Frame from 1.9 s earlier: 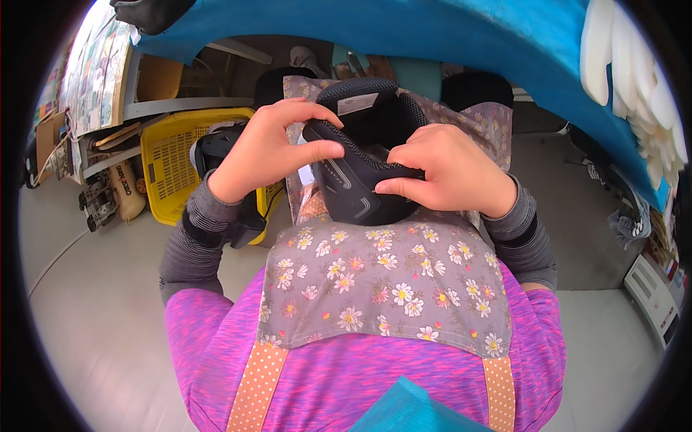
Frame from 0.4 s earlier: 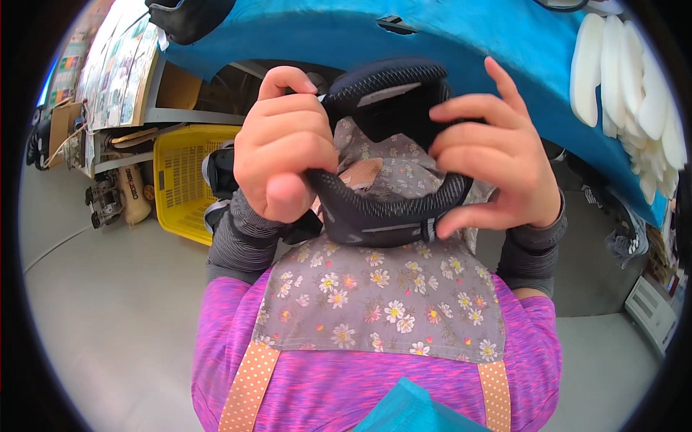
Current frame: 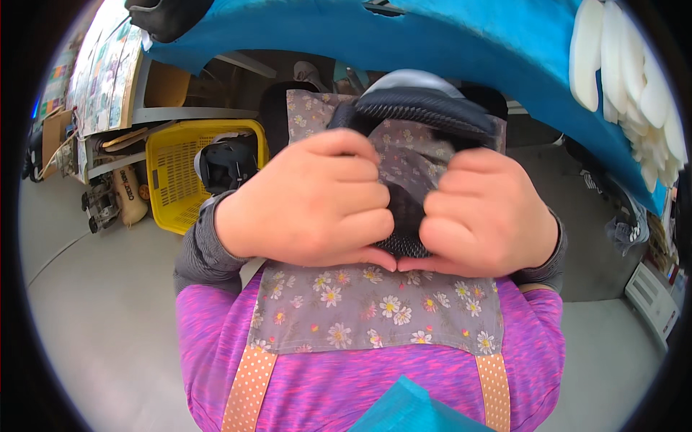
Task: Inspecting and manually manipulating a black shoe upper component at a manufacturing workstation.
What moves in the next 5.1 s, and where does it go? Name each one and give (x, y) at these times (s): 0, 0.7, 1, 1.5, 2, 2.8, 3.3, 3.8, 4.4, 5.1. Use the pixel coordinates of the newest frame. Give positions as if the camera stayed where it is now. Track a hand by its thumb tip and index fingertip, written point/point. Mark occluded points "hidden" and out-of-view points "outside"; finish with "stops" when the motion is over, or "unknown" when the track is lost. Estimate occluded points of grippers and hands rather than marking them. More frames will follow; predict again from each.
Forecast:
black padded shoe upper: (409, 151) (416, 149) (408, 133) (436, 87) (411, 49) (439, 155) (440, 167) (438, 162) stops
left hand: (385, 256)/(366, 213) (383, 221)/(376, 182) (370, 202)/(353, 178) (374, 109)/(354, 95) (348, 87)/(360, 59) (385, 162)/(396, 126) (372, 170)/(378, 160) (374, 163)/(373, 155) (384, 168)/(369, 159) (372, 169)/(368, 162)
right hand: (419, 244)/(450, 223) (444, 209)/(455, 183) (433, 209)/(444, 208) (432, 200)/(433, 164) (350, 178)/(346, 180) (420, 134)/(420, 110) (401, 149)/(398, 135) (389, 155)/(390, 140) (387, 142)/(384, 128) (396, 137)/(397, 123)

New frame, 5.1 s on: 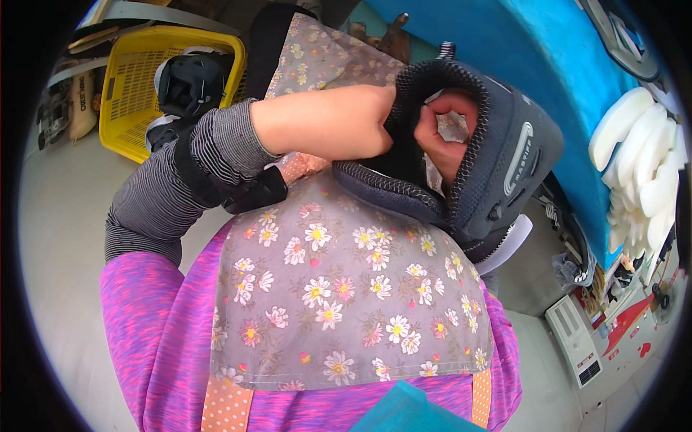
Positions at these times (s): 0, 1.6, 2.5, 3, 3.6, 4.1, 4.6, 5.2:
left hand: (380, 136)/(373, 124) (393, 148)/(361, 147) (395, 153)/(370, 145) (392, 152)/(377, 145) (390, 157)/(363, 139) (403, 156)/(381, 144) (393, 153)/(378, 140) (399, 149)/(370, 144)
right hand: (424, 112)/(434, 98) (427, 123)/(433, 107) (416, 130)/(416, 118) (404, 137)/(410, 125) (418, 123)/(421, 114) (415, 127)/(419, 115) (428, 120)/(434, 107) (428, 115)/(434, 101)

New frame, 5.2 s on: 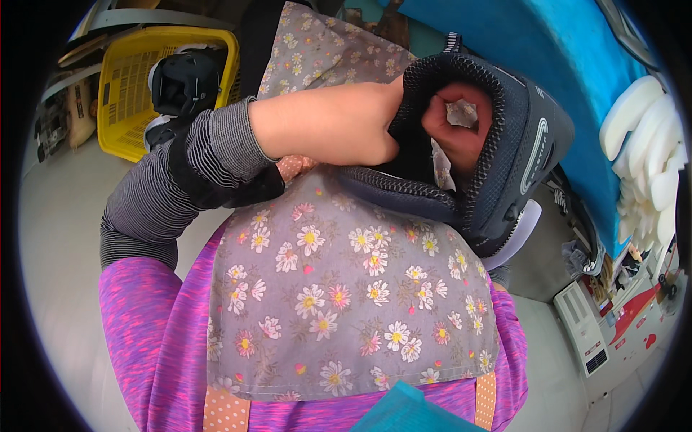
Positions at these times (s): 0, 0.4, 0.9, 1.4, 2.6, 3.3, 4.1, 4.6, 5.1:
black padded shoe upper: (470, 153) (490, 158) (495, 169) (500, 195) (486, 181) (508, 149) hidden (492, 315) (416, 223)
left hand: (401, 139)/(370, 135) (457, 128)/(423, 120) (424, 155)/(406, 138) (441, 177)/(433, 133) (413, 168)/(372, 133) (473, 117)/(453, 98) unknown
right hand: (430, 102)/(436, 87) (521, 95)/(547, 52) (523, 100)/(483, 13) (510, 95)/(483, 96) (405, 128)/(448, 58) (532, 71)/(489, 31) (434, 261)/(417, 220) (487, 333)/(570, 268) (465, 216)/(502, 208)

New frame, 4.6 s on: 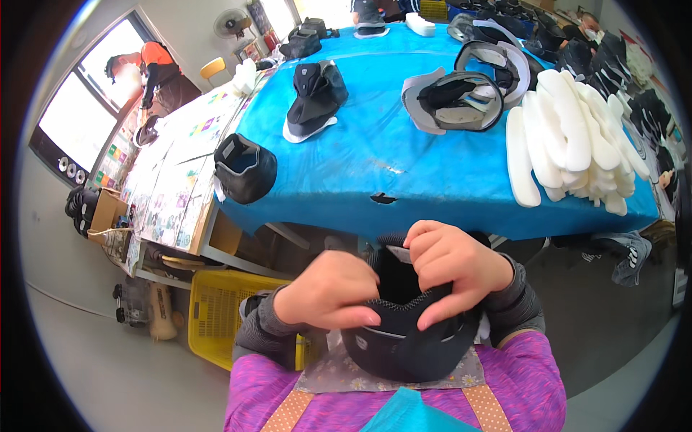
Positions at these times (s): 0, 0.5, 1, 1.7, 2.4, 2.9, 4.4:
black padded shoe upper: (409, 319) (395, 323) (385, 288) (396, 248) (393, 239) (399, 245) (283, 310)
left hand: (381, 316)/(365, 300) (383, 279)/(379, 285) (355, 241)/(362, 259) (407, 303)/(368, 216) (385, 275)/(386, 228) (393, 276)/(391, 234) (258, 332)/(243, 319)
right hand: (416, 328)/(439, 285) (403, 306)/(424, 296) (403, 236)/(409, 247) (384, 277)/(409, 264) (372, 279)/(392, 262) (379, 264)/(397, 257) (381, 259)/(371, 212)

